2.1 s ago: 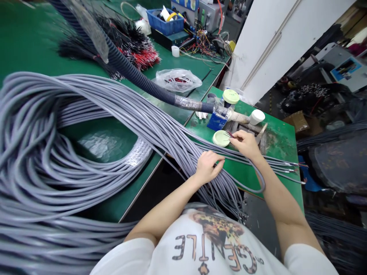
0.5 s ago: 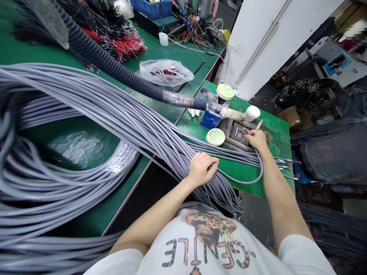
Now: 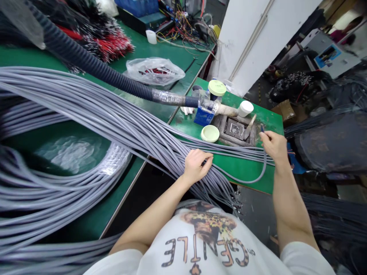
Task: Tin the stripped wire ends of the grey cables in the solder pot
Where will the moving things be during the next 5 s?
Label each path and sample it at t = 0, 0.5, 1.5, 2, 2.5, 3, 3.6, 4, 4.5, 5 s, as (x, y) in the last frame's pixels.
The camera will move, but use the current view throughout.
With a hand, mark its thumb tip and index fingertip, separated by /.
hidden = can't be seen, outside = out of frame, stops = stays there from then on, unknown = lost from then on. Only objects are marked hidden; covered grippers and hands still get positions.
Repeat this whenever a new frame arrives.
grey cable with stripped wire ends: (259, 178) (262, 152) hidden hidden hidden hidden hidden hidden hidden hidden
grey cable with stripped wire ends: hidden (258, 206) (242, 192) (239, 191) (232, 188) (233, 189) (253, 211) (244, 201) (258, 182) (253, 175)
left hand: (211, 159)/(213, 158) (234, 164)/(236, 158) (243, 179)/(236, 184) (232, 172)/(229, 171) (228, 168)/(226, 163) (228, 168)/(224, 167) (229, 179)/(229, 176) (223, 163)/(221, 163) (216, 163)/(217, 160) (214, 163)/(216, 159)
right hand: (262, 135)/(260, 139) (299, 223)/(286, 223) (242, 199)/(233, 191) (235, 190)/(226, 186) (230, 189)/(224, 191) (229, 189)/(223, 189) (234, 174)/(230, 175) (227, 163)/(227, 168) (218, 136)/(222, 139) (213, 135)/(217, 137)

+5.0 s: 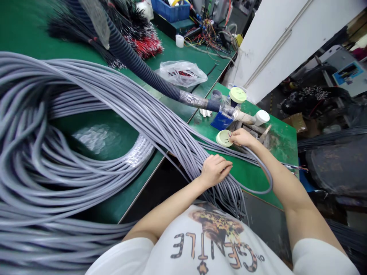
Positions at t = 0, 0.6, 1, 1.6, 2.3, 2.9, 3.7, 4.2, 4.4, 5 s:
grey cable with stripped wire ends: (270, 186) (279, 181) (276, 180) (277, 180) (269, 182) (278, 179) (276, 178) (286, 190) (283, 204) (266, 174)
left hand: (230, 168)/(232, 165) (230, 167)/(232, 164) (231, 167)/(232, 164) (231, 167)/(232, 165) (231, 167)/(231, 165) (231, 167)/(231, 165) (230, 167)/(232, 165) (232, 167)/(233, 165) (244, 166)/(243, 160) (253, 160)/(249, 161)
right hand: (230, 141)/(234, 143) (256, 137)/(259, 140) (255, 138)/(258, 140) (256, 138)/(258, 140) (231, 139)/(235, 141) (248, 136)/(252, 139) (252, 139)/(255, 140) (262, 142)/(264, 147) (258, 159)/(259, 168) (265, 175)/(257, 165)

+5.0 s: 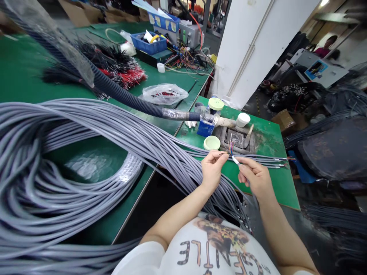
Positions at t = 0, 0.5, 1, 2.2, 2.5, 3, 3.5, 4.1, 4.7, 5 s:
grey cable with stripped wire ends: (241, 166) (242, 174) (241, 178) (234, 173) (235, 182) (231, 179) (247, 190) (259, 164) (254, 162) (263, 164)
left hand: (228, 156)/(225, 158) (225, 157)/(225, 155) (225, 157)/(227, 159) (232, 168)/(236, 168) (233, 172)/(235, 171) (227, 169)/(228, 166) (221, 159)/(224, 159) (215, 169)/(217, 166) stops
right hand: (240, 167)/(234, 160) (242, 173)/(234, 168) (241, 180)/(232, 174) (233, 175)/(235, 161) (237, 160)/(236, 164) (236, 159)/(232, 163) (230, 176)/(224, 171) (230, 130)/(227, 131) (221, 130)/(220, 132) (239, 129)/(236, 129)

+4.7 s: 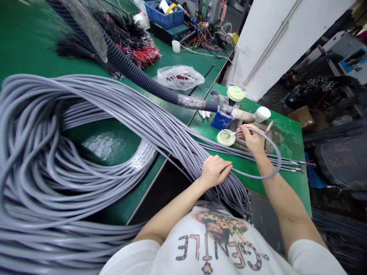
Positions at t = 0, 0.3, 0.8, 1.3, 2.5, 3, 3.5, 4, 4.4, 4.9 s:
grey cable with stripped wire ends: (278, 167) (291, 172) (287, 166) (283, 164) (271, 196) (268, 197) (273, 185) (272, 184) (273, 183) (277, 184)
left hand: (230, 167)/(232, 164) (230, 167)/(232, 164) (232, 167)/(233, 165) (232, 167)/(234, 165) (266, 193)/(262, 196) (257, 177)/(250, 175) (268, 177)/(261, 176) (265, 176)/(260, 175) (267, 179)/(263, 177) (273, 181)/(269, 179)
right hand: (243, 126)/(240, 128) (265, 127)/(260, 126) (278, 128)/(273, 130) (272, 127)/(268, 129) (263, 197)/(258, 195) (263, 198)/(258, 197) (264, 186)/(262, 175) (263, 185)/(260, 176) (265, 184)/(264, 182) (273, 187)/(275, 192)

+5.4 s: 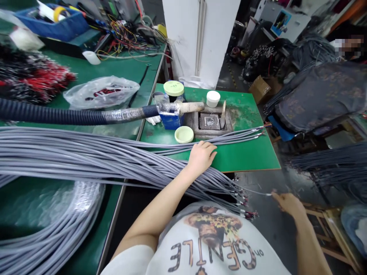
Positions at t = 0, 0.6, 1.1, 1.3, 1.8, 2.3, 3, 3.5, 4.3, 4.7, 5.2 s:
grey cable with stripped wire ends: hidden (250, 170) (223, 172) (219, 172) (217, 170) (215, 172) (215, 172) (220, 161) (219, 167) (218, 162) (221, 159)
left hand: (216, 153)/(218, 149) (225, 177)/(223, 178) (209, 162)/(207, 162) (205, 159)/(204, 158) (204, 155)/(203, 157) (204, 156)/(203, 159) (205, 158)/(202, 158) (209, 159)/(207, 159) (197, 162)/(199, 160) (202, 167)/(206, 164) (201, 167)/(205, 164)

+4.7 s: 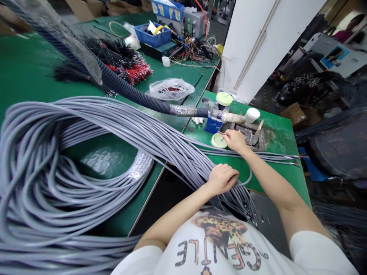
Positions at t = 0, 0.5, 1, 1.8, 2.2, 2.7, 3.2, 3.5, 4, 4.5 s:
grey cable with stripped wire ends: (249, 178) (255, 175) (257, 170) (260, 170) (255, 171) (254, 171) (260, 167) (259, 166) (258, 167) (270, 180)
left hand: (237, 177)/(240, 176) (237, 177)/(239, 175) (237, 176)/(240, 176) (237, 175)/(238, 174) (236, 176)/(237, 175) (237, 176)/(237, 175) (237, 175)/(238, 175) (237, 175)/(238, 175) (236, 175)/(238, 175) (243, 164)/(243, 161)
right hand: (224, 136)/(225, 138) (234, 132)/(235, 134) (247, 133)/(249, 134) (247, 132)/(249, 134) (225, 137)/(227, 139) (224, 137)/(225, 138) (248, 132)/(251, 134) (247, 132)/(250, 134) (247, 133)/(249, 134) (259, 145)/(261, 152)

